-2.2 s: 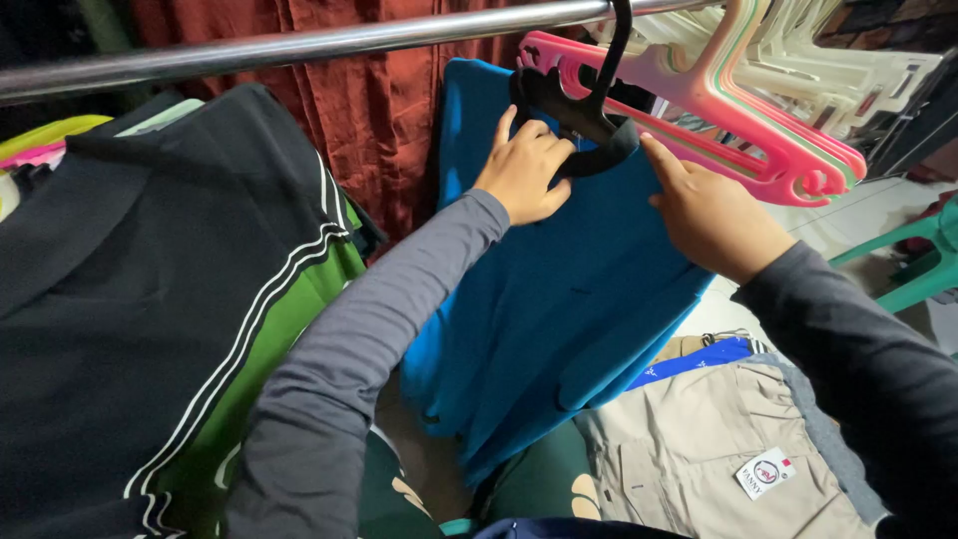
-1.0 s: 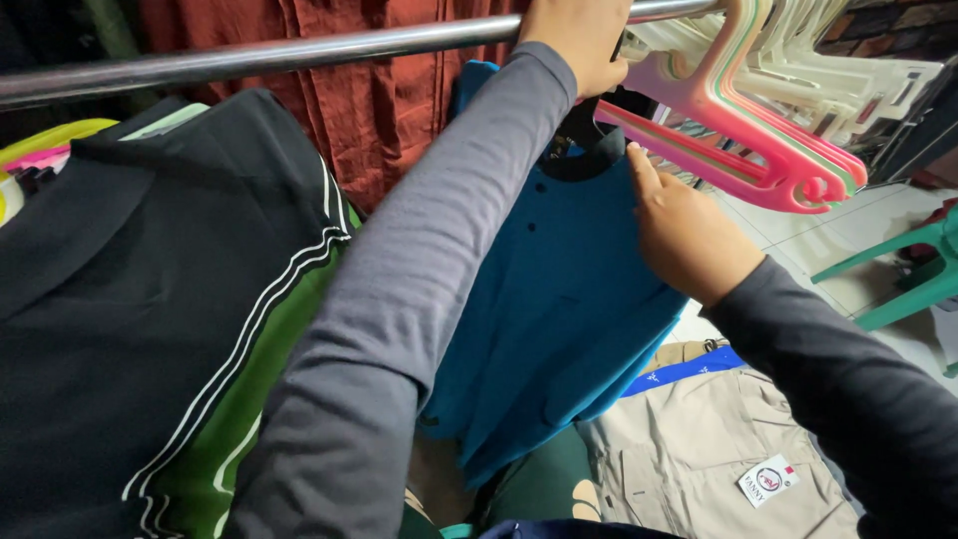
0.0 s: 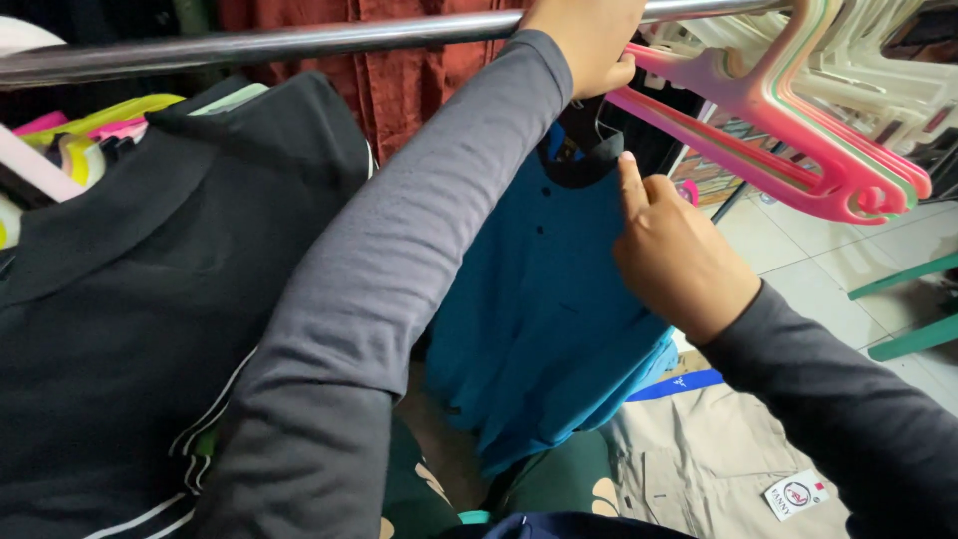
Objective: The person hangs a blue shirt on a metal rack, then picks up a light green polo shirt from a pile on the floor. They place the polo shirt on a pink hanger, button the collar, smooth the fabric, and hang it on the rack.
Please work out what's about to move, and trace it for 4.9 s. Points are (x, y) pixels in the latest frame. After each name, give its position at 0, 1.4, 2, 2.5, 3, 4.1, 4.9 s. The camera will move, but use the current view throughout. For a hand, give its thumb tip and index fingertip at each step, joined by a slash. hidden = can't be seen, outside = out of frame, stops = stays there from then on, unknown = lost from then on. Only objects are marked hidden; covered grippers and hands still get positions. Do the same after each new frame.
blue shirt on black hanger: (546, 296) (503, 313) (465, 313) (426, 319) (403, 279) (327, 316) (264, 339)
left hand: (620, 45)/(617, 8) (552, 70)/(549, 18) (495, 75)/(484, 31) (447, 79)/(445, 19) (387, 93)/(380, 21) (308, 101)/(291, 27) (189, 128)/(166, 40)
right hand: (630, 229)/(625, 154) (536, 333)/(538, 229) (474, 346)/(468, 239) (415, 355)/(409, 250) (339, 392)/(338, 270) (375, 151)/(320, 104) (269, 167)/(245, 129)

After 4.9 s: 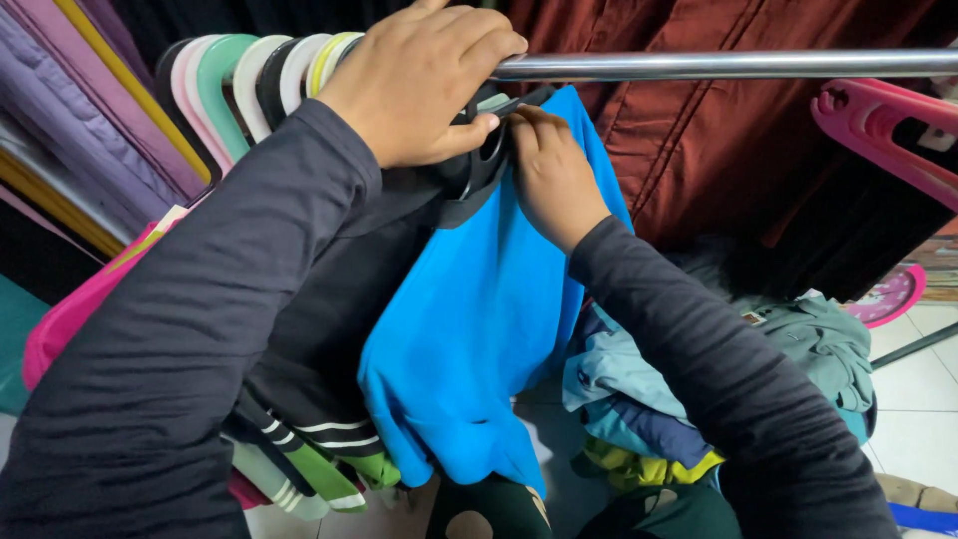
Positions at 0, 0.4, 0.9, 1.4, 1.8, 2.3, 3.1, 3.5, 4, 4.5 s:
blue shirt on black hanger: (479, 299) (448, 303) (429, 311) (422, 312) (417, 311) (417, 305) (420, 299) (424, 302) (418, 311) (529, 244)
left hand: (493, 110)/(513, 37) (441, 116)/(462, 40) (397, 127)/(418, 57) (390, 118)/(418, 63) (379, 116)/(421, 57) (406, 127)/(426, 51) (411, 120)/(422, 50) (412, 118)/(426, 53) (428, 116)/(419, 73) (637, 155)/(729, 82)
right hand: (516, 153)/(509, 116) (478, 154)/(470, 118) (452, 169)/(440, 118) (436, 170)/(436, 114) (438, 171)/(431, 118) (433, 168)/(434, 116) (443, 188)/(432, 113) (447, 186)/(437, 116) (461, 194)/(442, 115) (623, 184)/(631, 151)

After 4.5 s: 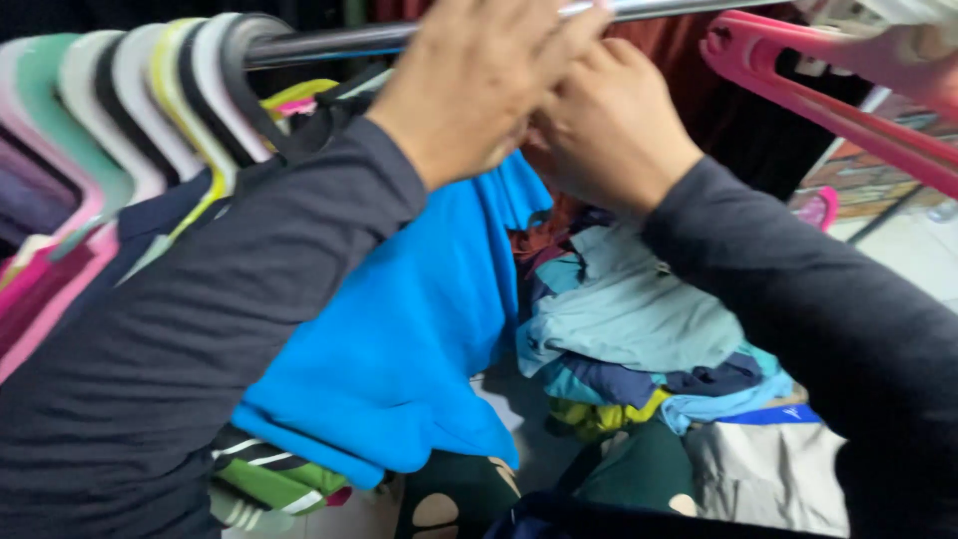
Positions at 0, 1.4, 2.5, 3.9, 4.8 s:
pink plastic hanger: (891, 97) (905, 120) (840, 226) (670, 312) (689, 408)
light green polo shirt: (636, 307) (636, 307) (636, 307) (615, 293) (643, 357)
left hand: (532, 91)/outside (801, 105)/(861, 55) (807, 188)/(849, 170) (636, 334)/(636, 327) (684, 466)/(670, 454)
right hand: (526, 125)/(526, 88) outside (878, 250)/(897, 219) (660, 347)/(654, 314) (723, 456)/(691, 431)

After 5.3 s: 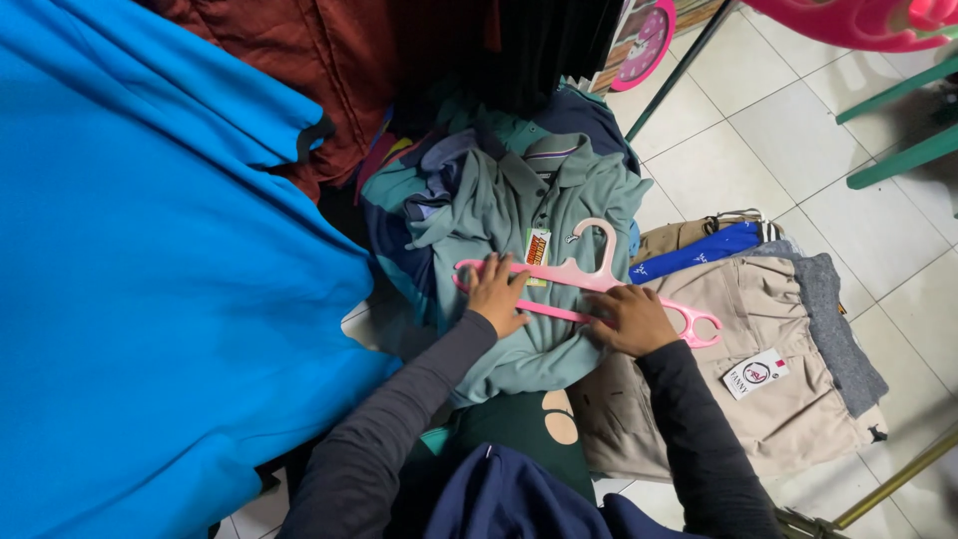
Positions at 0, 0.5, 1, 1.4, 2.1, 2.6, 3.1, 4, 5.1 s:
pink plastic hanger: (581, 289) (577, 290) (611, 226) (616, 226) (601, 229) stops
left hand: (526, 318)/(526, 272) (516, 322)/(522, 277) (531, 278)/(538, 233) (532, 242)/(527, 221) (530, 233)/(522, 231) (527, 230)/(523, 230) (529, 236)/(524, 234) stops
right hand: (595, 326)/(593, 301) (540, 323)/(553, 268) (575, 243)/(605, 193) (587, 223)/(588, 205) (519, 258)/(540, 242) (542, 248)/(548, 241) (533, 240)/(540, 232) (533, 241)/(542, 242) (531, 243)/(539, 244)

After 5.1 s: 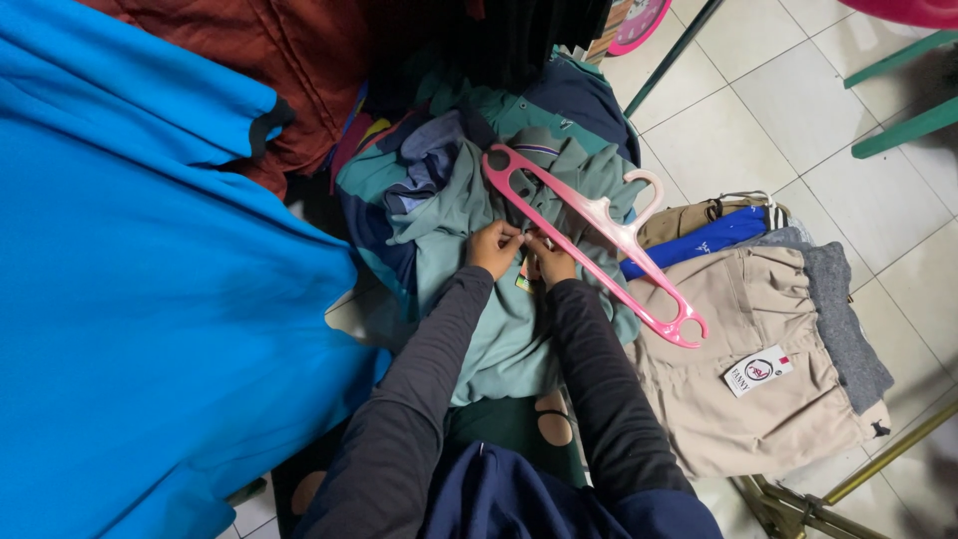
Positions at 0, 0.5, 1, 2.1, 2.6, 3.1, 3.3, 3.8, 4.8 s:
pink plastic hanger: (597, 235) (597, 235) (597, 235) (597, 235) (601, 233) (601, 234) (601, 236) (599, 237) (623, 242)
left hand: (521, 237)/(519, 234) (518, 240)/(526, 232) (512, 253)/(508, 219) (496, 260)/(491, 229) (465, 226)/(472, 194) (440, 221)/(431, 187) (489, 225)/(486, 191) (505, 252)/(485, 204) (501, 247)/(484, 198)
right hand: (522, 236)/(530, 237) (522, 236)/(533, 237) (517, 254)/(529, 237) (536, 275)/(535, 244) (580, 250)/(603, 212) (574, 259)/(599, 215) (574, 261)/(602, 213) (573, 264)/(604, 214) (604, 276)/(602, 223)

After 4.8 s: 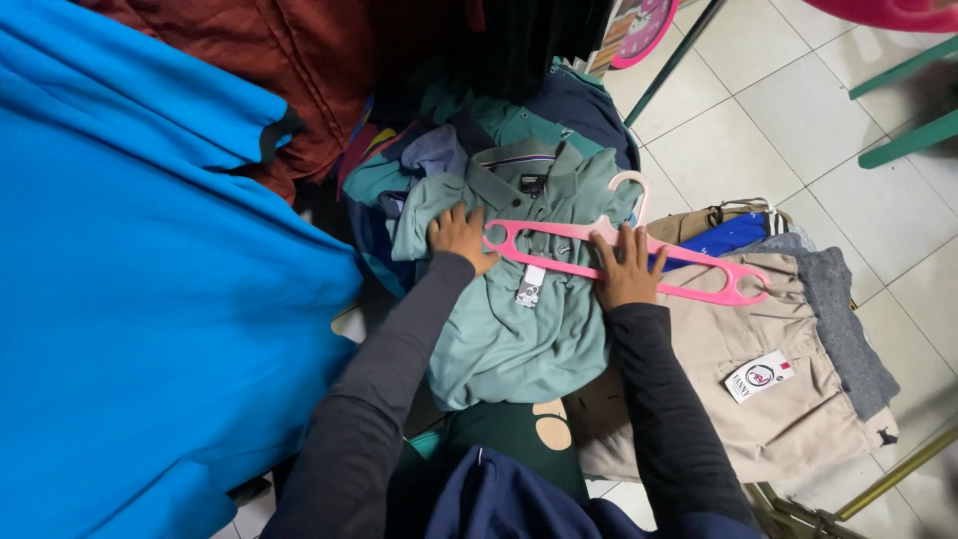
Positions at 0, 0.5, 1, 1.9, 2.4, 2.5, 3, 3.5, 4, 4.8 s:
pink plastic hanger: (614, 252) (611, 252) (613, 254) (549, 232) (526, 260) (528, 266) (528, 278) (522, 282) (509, 265) (541, 285)
light green polo shirt: (521, 277) (523, 278) (522, 276) (505, 284) (492, 297) (493, 298) (494, 301) (490, 301) (491, 298) (500, 295)
left hand: (496, 257)/(479, 209) (511, 192)/(491, 188) (487, 211)/(481, 203) (490, 261)/(480, 208) (486, 282)/(474, 245) (464, 270)/(450, 231) (480, 256)/(478, 249) (484, 259)/(490, 248) (475, 261)/(473, 246) (489, 287)/(493, 265)
right hand: (597, 286)/(595, 233) (592, 286)/(591, 234) (598, 284)/(591, 233) (552, 238)/(530, 218) (521, 254)/(508, 251) (523, 261)/(510, 256) (513, 279)/(505, 275) (498, 299)/(503, 287) (511, 290)/(506, 278) (519, 279)/(527, 275)

